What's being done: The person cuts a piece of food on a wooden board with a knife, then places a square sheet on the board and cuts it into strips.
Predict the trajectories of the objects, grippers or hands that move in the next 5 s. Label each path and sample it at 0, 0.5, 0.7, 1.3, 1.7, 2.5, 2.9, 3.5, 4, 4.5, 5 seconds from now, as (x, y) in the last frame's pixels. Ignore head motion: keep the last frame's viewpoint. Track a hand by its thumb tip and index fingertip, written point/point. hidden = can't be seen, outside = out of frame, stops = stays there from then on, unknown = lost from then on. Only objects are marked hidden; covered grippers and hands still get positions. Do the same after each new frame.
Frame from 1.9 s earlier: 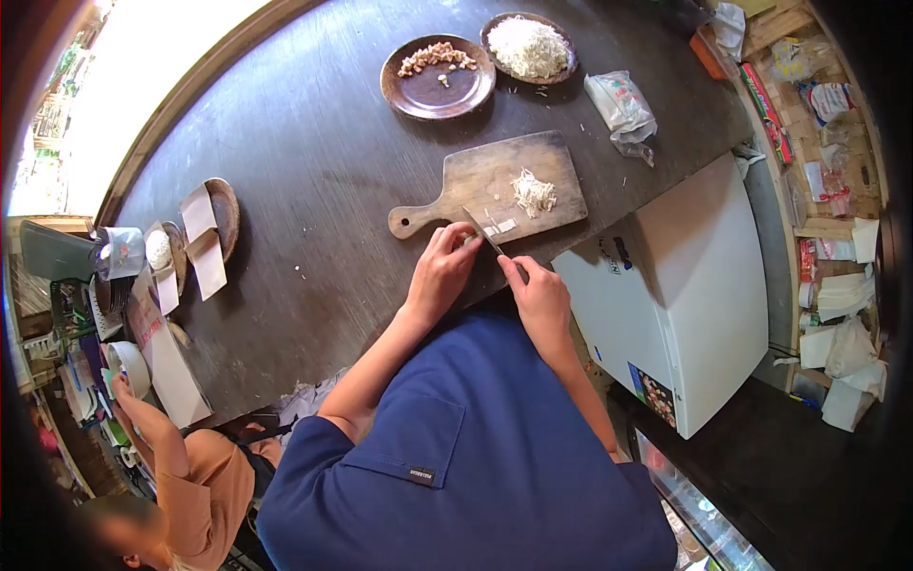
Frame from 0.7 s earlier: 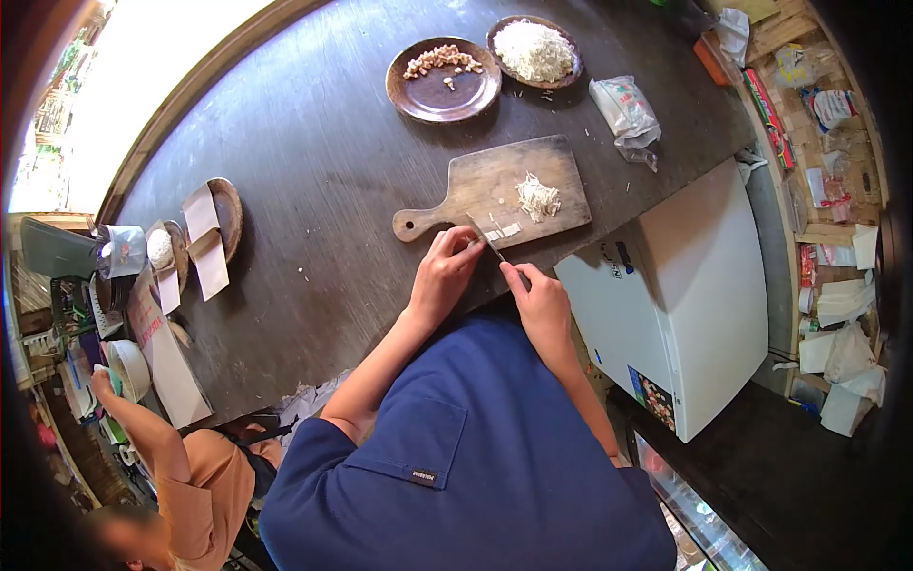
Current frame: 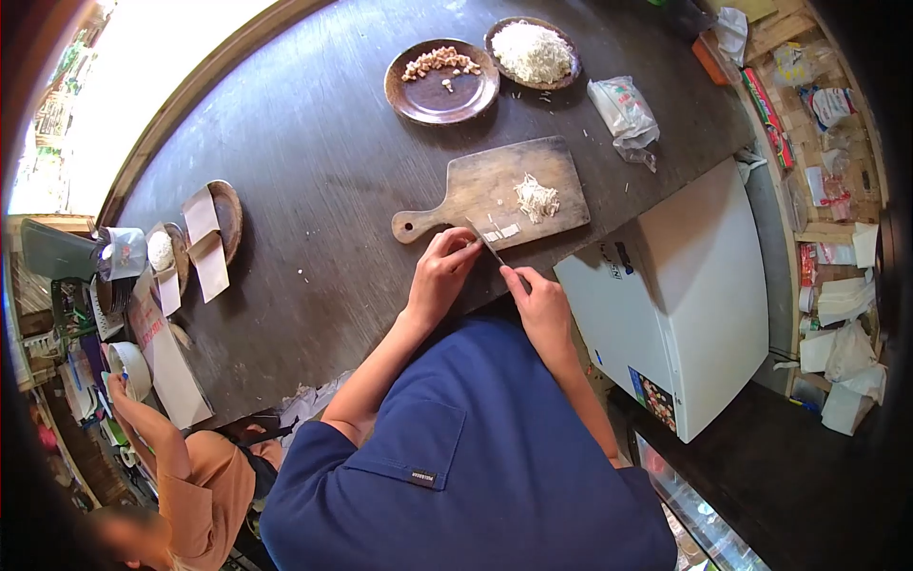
small kitchen knife: (495, 253) (494, 253) (508, 260) (522, 246) (540, 240) (536, 255) (533, 254) (525, 256) (523, 251) (522, 250) (518, 242)
small pale piece of food: (472, 244) (470, 242) (469, 241) (461, 233) (504, 230) stops
left hand: (475, 254)/(482, 242) (472, 254)/(478, 241) (468, 252)/(474, 239) (459, 238)/(462, 220) (501, 238)/(506, 223) (485, 247)/(502, 230) (504, 249)/(511, 227) (504, 250)/(507, 226) stops
right hand: (504, 270)/(514, 275) (508, 266)/(516, 275) (525, 270)/(528, 284) (535, 254)/(533, 277) (538, 276)/(546, 250) (538, 290)/(548, 253) (536, 296)/(540, 256) (530, 300)/(532, 266) (527, 296)/(527, 262) (527, 293)/(526, 260) (523, 282)/(524, 250)

